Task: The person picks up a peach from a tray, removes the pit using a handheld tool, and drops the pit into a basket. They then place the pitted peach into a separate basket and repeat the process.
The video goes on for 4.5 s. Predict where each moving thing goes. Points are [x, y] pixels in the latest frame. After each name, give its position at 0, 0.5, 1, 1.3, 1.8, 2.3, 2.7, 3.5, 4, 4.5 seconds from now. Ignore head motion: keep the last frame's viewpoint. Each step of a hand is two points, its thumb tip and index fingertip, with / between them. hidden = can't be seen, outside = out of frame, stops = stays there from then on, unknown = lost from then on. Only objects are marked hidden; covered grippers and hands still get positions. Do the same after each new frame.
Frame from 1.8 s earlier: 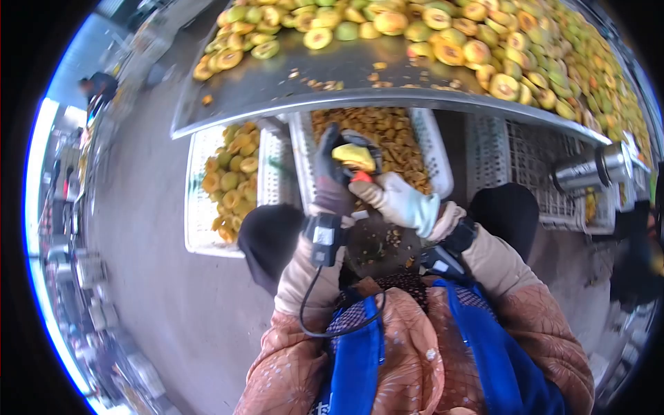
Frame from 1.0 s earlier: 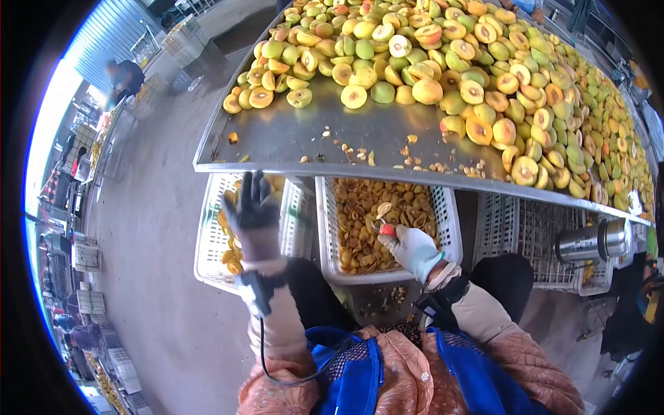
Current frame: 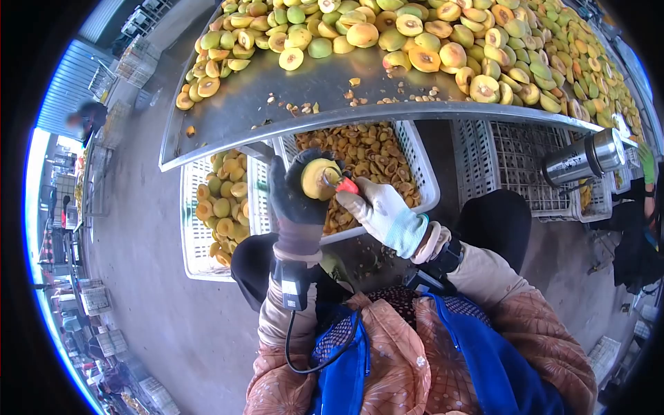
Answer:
red-handled pitting tool: [343, 184] [355, 194] [357, 197] [358, 196] [352, 199] [349, 199] [342, 201] [315, 210] [341, 186] [364, 155]
yellow-green peach half: [321, 178] [336, 184] [342, 183] [342, 181] [340, 184] [339, 181] [338, 187] [287, 179] hidden hidden
yellow peach half: [292, 59] [292, 59] [292, 59] [292, 59] [292, 59] [292, 59] [292, 59] [292, 59] [292, 59] [283, 105]
left hand: [332, 176]/[314, 153] [296, 179]/[332, 164] [307, 162]/[349, 162] [317, 171]/[337, 161] [301, 161]/[340, 167] [305, 156]/[335, 163] [323, 152]/[347, 176] [260, 156]/[281, 158] [272, 61]/[268, 61] [280, 100]/[290, 90]
right hand: [339, 197]/[352, 197] [349, 205]/[356, 203] [353, 208]/[348, 212] [355, 203]/[351, 207] [347, 210]/[348, 213] [344, 205]/[347, 221] [344, 206]/[355, 238] [315, 224]/[318, 232] [337, 194]/[357, 195] [355, 161]/[366, 165]

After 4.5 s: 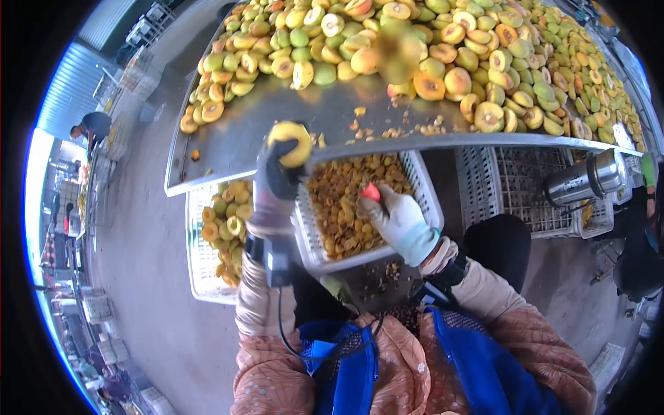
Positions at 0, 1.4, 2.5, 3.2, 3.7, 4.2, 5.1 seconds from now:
red-handled pitting tool: [370, 192] [370, 210] [232, 39] [206, 56] [269, 49] [389, 41] [432, 53]
yellow peach half: [289, 143] [239, 236] hidden hidden hidden hidden hidden
heap of peach halves: hidden [238, 77] [204, 76] [221, 85] [284, 103] [288, 124] [305, 103]
left hand: [287, 140]/[296, 126] [204, 209]/[239, 215] [197, 121]/[181, 106] [212, 108]/[204, 88] [272, 121]/[261, 88] [200, 201]/[192, 181] [218, 58]/[209, 56]
right hand: [362, 200]/[372, 201] [362, 220]/[383, 215] [232, 47]/[244, 38] [205, 64]/[217, 57] [264, 60]/[276, 50] [365, 75]/[387, 70] [409, 56]/[412, 44]

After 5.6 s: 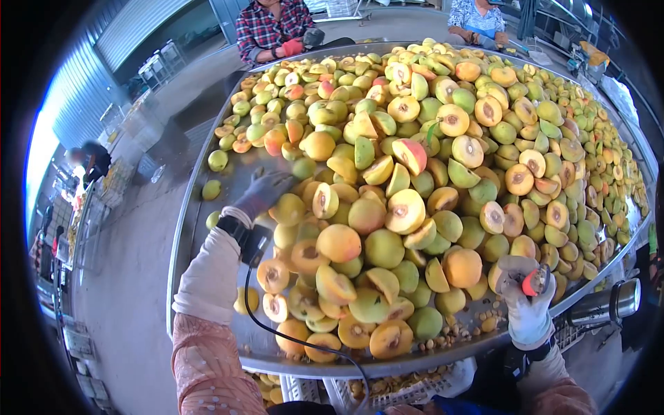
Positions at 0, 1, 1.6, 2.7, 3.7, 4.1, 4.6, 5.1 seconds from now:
red-handled pitting tool: [533, 282] [537, 382] [524, 393] outside outside [435, 406] [430, 412] outside
heap of peach halves: [337, 254] [343, 289] stops
orange-yellow peach half: hidden hidden [293, 396] [293, 396] [293, 396] [293, 396] [309, 365] outside
left hand: [283, 191]/[291, 181] [207, 304]/[205, 295] [223, 318]/[225, 296] outside/[411, 409] [365, 414]/[396, 409] outside/[285, 409] [304, 351]/[281, 351] outside/[396, 409]
right hand: [502, 287]/[506, 267] [510, 391]/[514, 378] [501, 409]/[508, 391] outside outside outside/[438, 407] outside/[438, 414] outside

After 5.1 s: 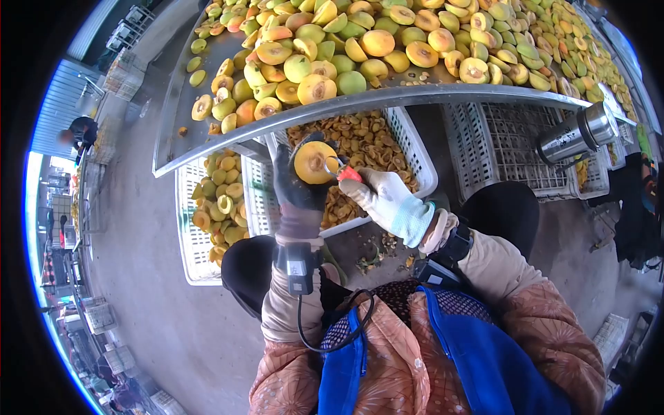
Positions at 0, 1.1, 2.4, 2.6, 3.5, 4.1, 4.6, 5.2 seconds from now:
red-handled pitting tool: [345, 173] [331, 198] [347, 171] [347, 167] [340, 176] [341, 178] [338, 185] [351, 161]
orange-yellow peach half: [314, 162] [328, 175] hidden hidden hidden hidden hidden hidden
orange peach half: [268, 109] [268, 109] [319, 154] [323, 158] [326, 161] [328, 163] [329, 170] [186, 183]
left hand: [279, 147]/[315, 137] [301, 154]/[333, 153] [317, 154]/[316, 138] [320, 149]/[324, 134] [292, 145]/[318, 140] [306, 147]/[329, 145] [317, 162]/[302, 151] [172, 183]/[197, 153]
right hand: [341, 186]/[354, 188] [336, 189]/[344, 225] [345, 182]/[348, 187] [341, 179]/[344, 184] [334, 179]/[336, 194] [334, 183]/[337, 200] [340, 187]/[355, 223] [360, 149]/[347, 181]

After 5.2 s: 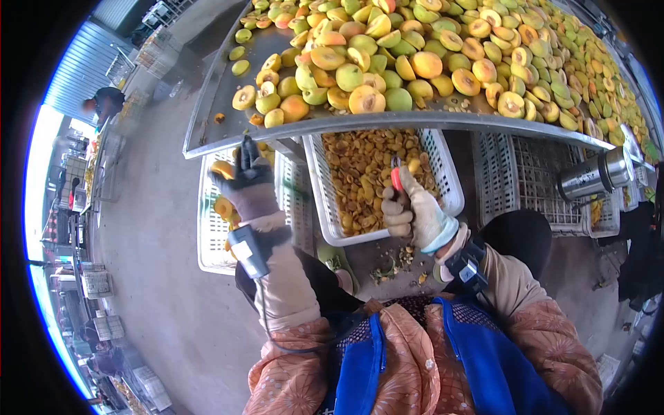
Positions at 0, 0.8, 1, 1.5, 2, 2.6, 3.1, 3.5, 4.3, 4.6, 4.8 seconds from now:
red-handled pitting tool: [396, 175] [381, 192] [381, 191] [376, 195] [374, 196] [373, 206] [396, 183] [382, 186] [401, 172] [391, 182] [384, 191]
small orange peach half: [274, 118] [344, 174] [359, 180] [358, 183] [359, 181] [368, 192] hidden hidden hidden hidden hidden
orange peach half: hidden [267, 118] [267, 118] [267, 118] [267, 118] [267, 118] [267, 118] [268, 105] [377, 164] [368, 171] [365, 180]
left hand: [208, 167]/[238, 141] [351, 177]/[342, 157] [364, 172]/[368, 158] [317, 160]/[343, 170] [322, 158]/[344, 167] [331, 148]/[354, 187] [228, 124]/[218, 130] [273, 109]/[262, 104] [350, 165]/[374, 153] [337, 158]/[365, 154] [325, 155]/[361, 157]
right hand: [405, 166]/[390, 194] [375, 201]/[373, 209] [376, 199]/[375, 206] [368, 203]/[372, 214] [367, 202]/[368, 211] [374, 201]/[384, 240] [385, 195]/[386, 200] [378, 199]/[380, 199] [387, 184]/[391, 176] [384, 191]/[389, 188] [380, 200]/[381, 206]

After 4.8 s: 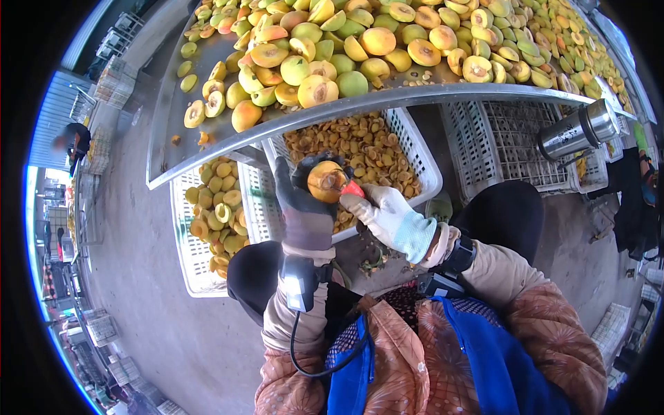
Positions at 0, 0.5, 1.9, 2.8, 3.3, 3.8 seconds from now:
red-handled pitting tool: [350, 188] [354, 187] [386, 208] [375, 173] [384, 163] [346, 174]
orange peach half: [326, 181] [334, 177] [348, 169] hidden hidden hidden
blushed orange peach half: [246, 115] [246, 115] hidden hidden [309, 143] [323, 162]
left hand: [279, 161]/[318, 154] [290, 161]/[313, 156] [344, 134]/[363, 138] [285, 95]/[264, 82] [309, 157]/[298, 130] [327, 156]/[288, 138]
right hand: [345, 199]/[350, 203] [344, 192]/[344, 207] [384, 222]/[386, 248] [374, 189]/[379, 186] [376, 175]/[373, 174] [343, 187]/[348, 187]

